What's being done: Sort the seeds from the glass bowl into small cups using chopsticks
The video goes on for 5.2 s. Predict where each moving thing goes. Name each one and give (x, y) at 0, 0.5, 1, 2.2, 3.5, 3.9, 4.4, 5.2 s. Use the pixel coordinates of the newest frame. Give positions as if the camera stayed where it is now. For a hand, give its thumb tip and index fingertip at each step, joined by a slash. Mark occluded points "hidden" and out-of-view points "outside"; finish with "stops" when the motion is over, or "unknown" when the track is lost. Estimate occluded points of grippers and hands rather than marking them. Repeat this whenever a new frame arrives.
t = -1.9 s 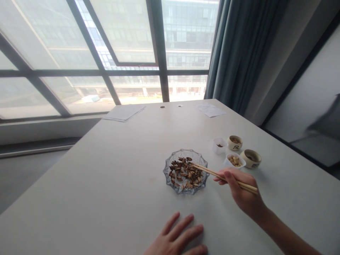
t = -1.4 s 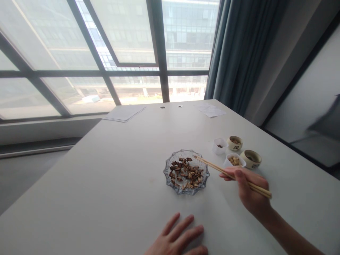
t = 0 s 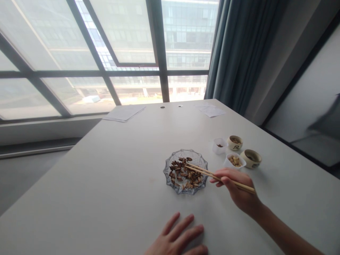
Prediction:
pair of wooden chopsticks: (220, 178) (221, 178) (256, 158) (222, 174) (255, 158) (247, 163) (219, 176) (230, 170)
right hand: (222, 178)/(214, 179) (223, 173)/(214, 178) (264, 153)/(250, 154) (220, 175)/(216, 178) (258, 152)/(250, 154) (252, 160)/(242, 160) (218, 175)/(212, 176) (235, 163)/(225, 165)

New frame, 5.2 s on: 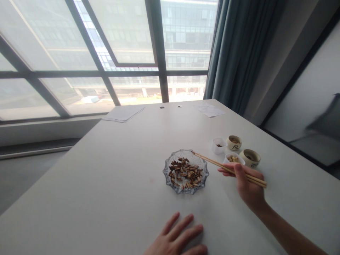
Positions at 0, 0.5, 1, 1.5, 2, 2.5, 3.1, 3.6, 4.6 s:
pair of wooden chopsticks: (229, 169) (254, 157) (239, 165) (227, 177) (221, 180) (248, 162) (252, 157) (222, 174) (248, 162)
right hand: (234, 162)/(224, 165) (260, 149)/(250, 153) (244, 159)/(234, 160) (230, 168)/(222, 174) (223, 172)/(216, 180) (254, 154)/(242, 158) (259, 150)/(248, 153) (223, 171)/(216, 173) (254, 157)/(243, 157)

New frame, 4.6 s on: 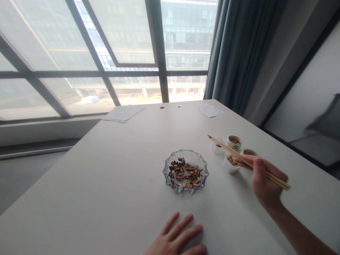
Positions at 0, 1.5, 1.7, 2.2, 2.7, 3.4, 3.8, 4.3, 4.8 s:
pair of wooden chopsticks: (248, 162) (216, 178) (217, 179) (243, 161) (249, 159) (212, 180) (213, 179) (235, 165) (254, 157)
small brown seed: hidden hidden hidden hidden hidden hidden hidden (198, 145) (219, 138)
right hand: (254, 157)/(242, 157) (217, 176)/(210, 181) (218, 175)/(210, 180) (248, 155)/(238, 157) (255, 152)/(245, 155) (214, 181)/(206, 182) (214, 178)/(205, 179) (241, 160)/(231, 160) (260, 150)/(250, 152)

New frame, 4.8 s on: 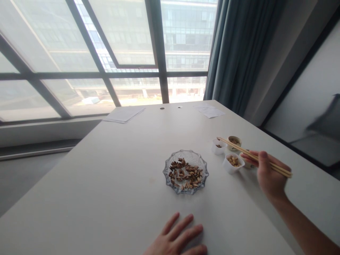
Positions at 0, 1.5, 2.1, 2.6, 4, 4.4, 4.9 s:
pair of wooden chopsticks: (254, 157) (221, 175) (221, 179) (222, 179) (224, 179) (229, 176) (256, 156)
right hand: (259, 150)/(249, 153) (220, 170)/(215, 173) (218, 176)/(214, 181) (221, 175)/(214, 179) (225, 173)/(218, 179) (233, 167)/(224, 171) (265, 148)/(252, 153)

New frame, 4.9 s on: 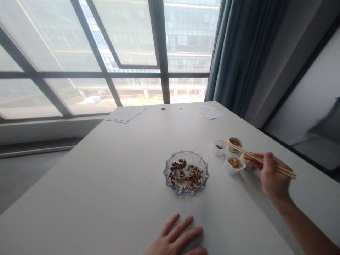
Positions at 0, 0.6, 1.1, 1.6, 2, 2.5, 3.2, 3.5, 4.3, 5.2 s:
pair of wooden chopsticks: (258, 159) (225, 179) (222, 178) (226, 177) (225, 179) (242, 169) (240, 171) (226, 179) (223, 179) (258, 159)
right hand: (267, 150)/(254, 155) (227, 173)/(220, 179) (225, 173)/(216, 177) (228, 172)/(219, 175) (229, 169)/(220, 176) (249, 161)/(237, 165) (243, 165)/(234, 168) (227, 174)/(219, 179) (224, 175)/(217, 178) (264, 151)/(253, 156)

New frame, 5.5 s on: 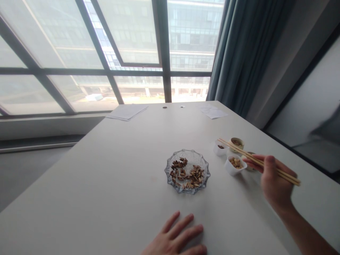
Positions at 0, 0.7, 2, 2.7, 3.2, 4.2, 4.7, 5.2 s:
pair of wooden chopsticks: (258, 161) (232, 183) (230, 174) (227, 177) (259, 163) (224, 179) (255, 164) (254, 162)
right hand: (264, 154)/(252, 158) (231, 177)/(222, 183) (236, 166)/(227, 172) (229, 170)/(222, 175) (265, 155)/(251, 158) (227, 173)/(218, 177) (263, 158)/(248, 160) (264, 157)/(250, 159)

